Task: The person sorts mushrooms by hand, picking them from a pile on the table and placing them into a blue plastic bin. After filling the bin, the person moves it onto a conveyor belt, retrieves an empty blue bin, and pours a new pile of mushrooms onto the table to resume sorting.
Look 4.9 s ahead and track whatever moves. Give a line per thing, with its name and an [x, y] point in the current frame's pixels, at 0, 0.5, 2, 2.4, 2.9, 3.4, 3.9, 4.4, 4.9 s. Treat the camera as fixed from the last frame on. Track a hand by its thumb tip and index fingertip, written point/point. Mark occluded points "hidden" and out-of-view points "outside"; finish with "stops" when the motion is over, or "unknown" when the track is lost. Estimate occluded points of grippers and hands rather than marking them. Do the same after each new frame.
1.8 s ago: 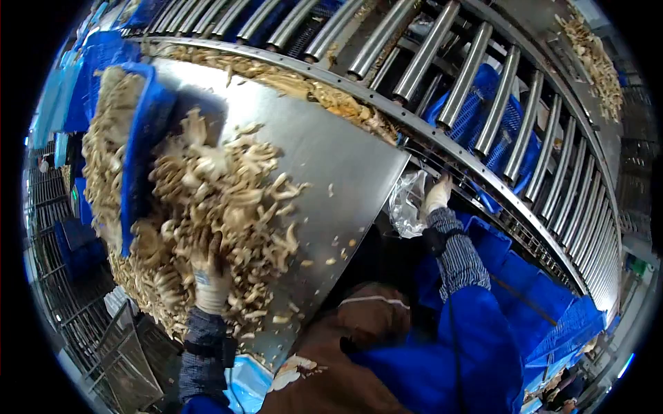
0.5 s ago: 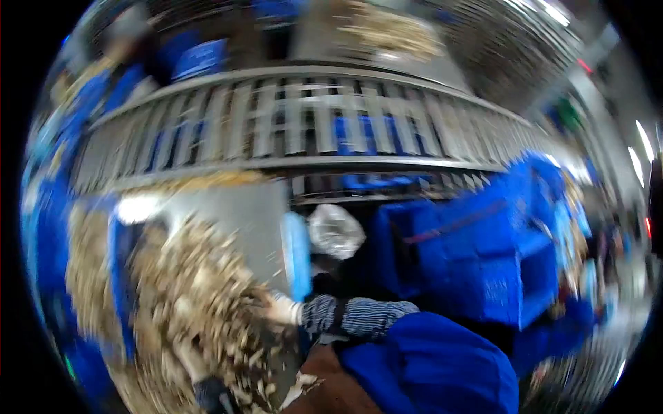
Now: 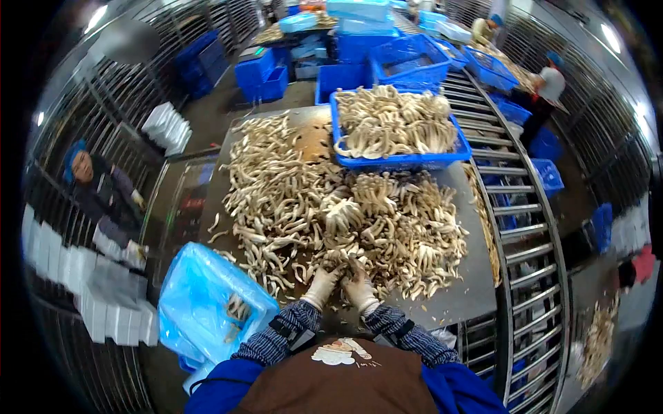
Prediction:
large mushroom cluster: [341, 214] [341, 214] [341, 214] [341, 214] [341, 214] [341, 214] [346, 192] [303, 228] [312, 257]
left hand: [342, 263]/[339, 252] [325, 272]/[319, 258] [314, 284]/[312, 278] [303, 282]/[296, 273] [302, 275]/[299, 269] [309, 269]/[302, 261] [354, 218]/[352, 194] [309, 238]/[288, 221] [289, 263]/[297, 248]
right hand: [343, 276]/[353, 255] [336, 273]/[333, 252] [317, 279]/[322, 270] [322, 266]/[333, 260] [308, 266]/[320, 256] [317, 266]/[321, 255] [330, 272]/[339, 258] [331, 259]/[322, 249] [334, 263]/[339, 243]

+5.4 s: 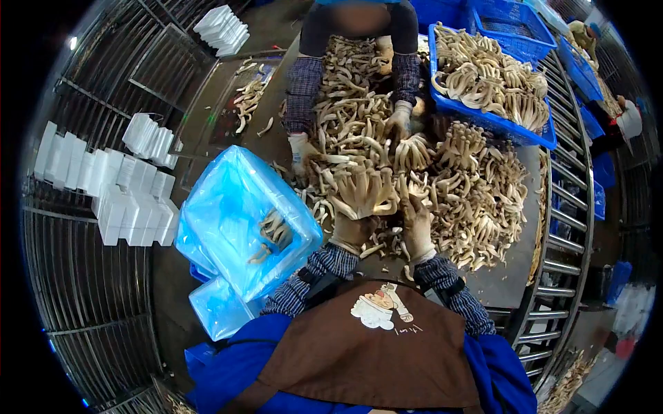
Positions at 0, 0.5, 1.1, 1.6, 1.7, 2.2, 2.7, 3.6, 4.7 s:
large mushroom cluster: [363, 194] [362, 185] [363, 175] [341, 163] [329, 161] [289, 193] [329, 183] [363, 191] [350, 207]
left hand: [378, 205]/[375, 175] [372, 199]/[375, 175] [348, 181]/[367, 165] [324, 167]/[339, 152] [309, 169]/[323, 154] [270, 196]/[279, 175] [325, 186]/[321, 165] [357, 211]/[323, 181] [330, 233]/[332, 199]
right hand: [395, 217]/[403, 195] [394, 212]/[390, 196] [389, 204]/[391, 183] [389, 193]/[395, 180] [385, 187]/[398, 168] [347, 252]/[336, 246] [348, 184]/[352, 157] [369, 205]/[382, 167] [379, 203]/[347, 188]

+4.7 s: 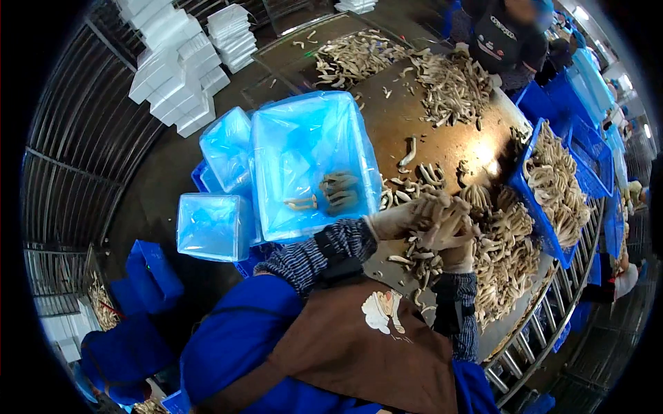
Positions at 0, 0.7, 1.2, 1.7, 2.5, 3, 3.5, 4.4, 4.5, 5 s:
large mushroom cluster: [440, 217] [261, 164] [345, 156] [460, 194] [461, 198] [453, 191] [455, 190] [482, 226] [488, 218] [474, 211]
left hand: [435, 230]/[449, 204] [243, 177]/[262, 153] [349, 168]/[345, 145] [440, 185]/[454, 179] [466, 200]/[469, 192] [442, 186]/[461, 175] [454, 192]/[467, 174] [475, 235]/[477, 206] [476, 234]/[477, 200] [454, 231]/[466, 196]
right hand: [473, 230]/[466, 204] [319, 168]/[319, 151] [366, 166]/[372, 151] [482, 209]/[490, 199] [463, 221]/[481, 210] [460, 221]/[472, 211] [469, 213]/[483, 204] [492, 240]/[492, 218] [499, 227]/[499, 209] [491, 216]/[484, 197]

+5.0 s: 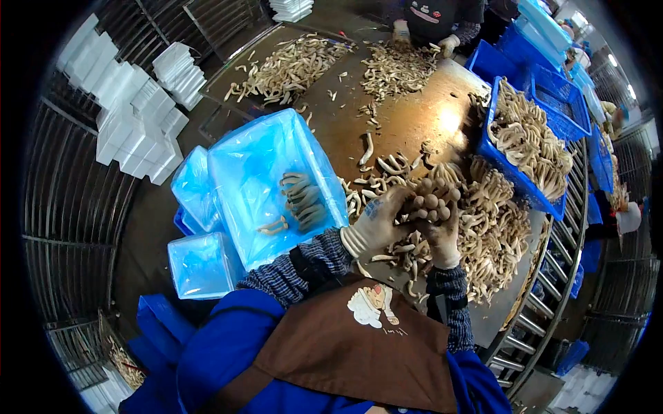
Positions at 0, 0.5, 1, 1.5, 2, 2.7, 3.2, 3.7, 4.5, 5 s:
large mushroom cluster: [433, 200] [396, 162] [280, 164] [286, 166] stops
left hand: [416, 225]/[420, 187] [379, 198]/[379, 197] [394, 244]/[400, 241] [383, 217]/[383, 216] [373, 254]/[369, 248] [424, 235]/[422, 218] [422, 236]/[418, 218] [419, 213]/[420, 194] [412, 211]/[410, 195] [395, 222]/[407, 201]
right hand: [452, 201]/[439, 184] [395, 172]/[394, 151] [282, 167]/[275, 155] [415, 164]/[421, 159] [424, 207]/[443, 192] [456, 240]/[461, 231] [413, 252]/[423, 241] [431, 225]/[435, 209] [424, 224]/[431, 212] [417, 229]/[422, 218]

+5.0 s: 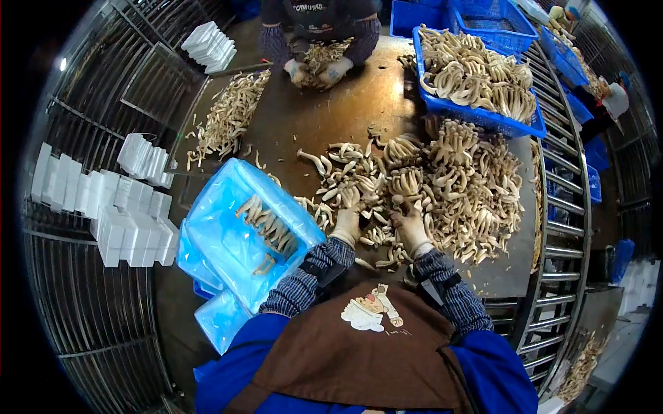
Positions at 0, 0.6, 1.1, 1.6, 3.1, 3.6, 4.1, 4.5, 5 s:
left hand: [365, 217]/[367, 193] [379, 225]/[384, 213] [371, 211]/[372, 205] [356, 201]/[359, 193] [378, 223]/[379, 221] [379, 228]/[372, 214] [383, 204]/[376, 193] [345, 263]/[349, 258] [285, 306]/[285, 301]
right hand: [390, 215]/[392, 201] [384, 213]/[381, 197] [401, 213]/[395, 195] [377, 219]/[391, 199] [392, 224]/[391, 223] [399, 226]/[409, 215] [411, 222]/[408, 213] [407, 201]/[410, 185] [359, 223]/[346, 216]

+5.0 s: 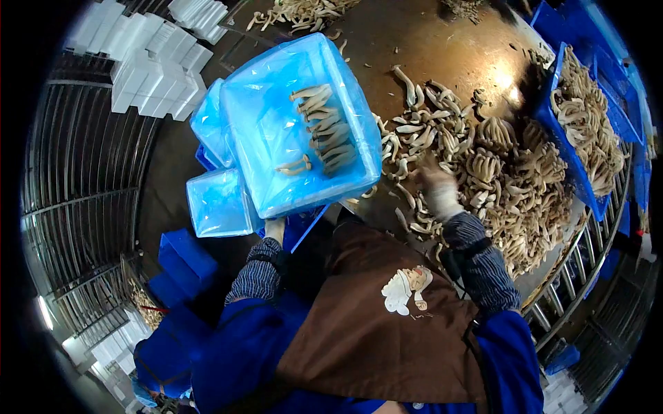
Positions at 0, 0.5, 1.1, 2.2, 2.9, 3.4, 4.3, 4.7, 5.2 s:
medium mushroom cluster: [484, 166] [484, 166] hidden hidden hidden [489, 185] [500, 177] [494, 188] [330, 86]
left hand: [290, 214]/[291, 208] [407, 200]/[414, 187] [431, 222]/[437, 211] [334, 246]/[330, 247] [393, 234]/[391, 220] [490, 204]/[490, 176] [499, 191]/[498, 165] [485, 220]/[482, 178] [295, 186]/[288, 174]
right hand: [424, 178]/[416, 163] [435, 181]/[431, 171] [447, 209]/[445, 194] [357, 110]/[357, 103] [511, 130]/[503, 120] [491, 214]/[504, 187] [507, 191]/[516, 174] [516, 197]/[501, 174] [319, 80]/[303, 74]

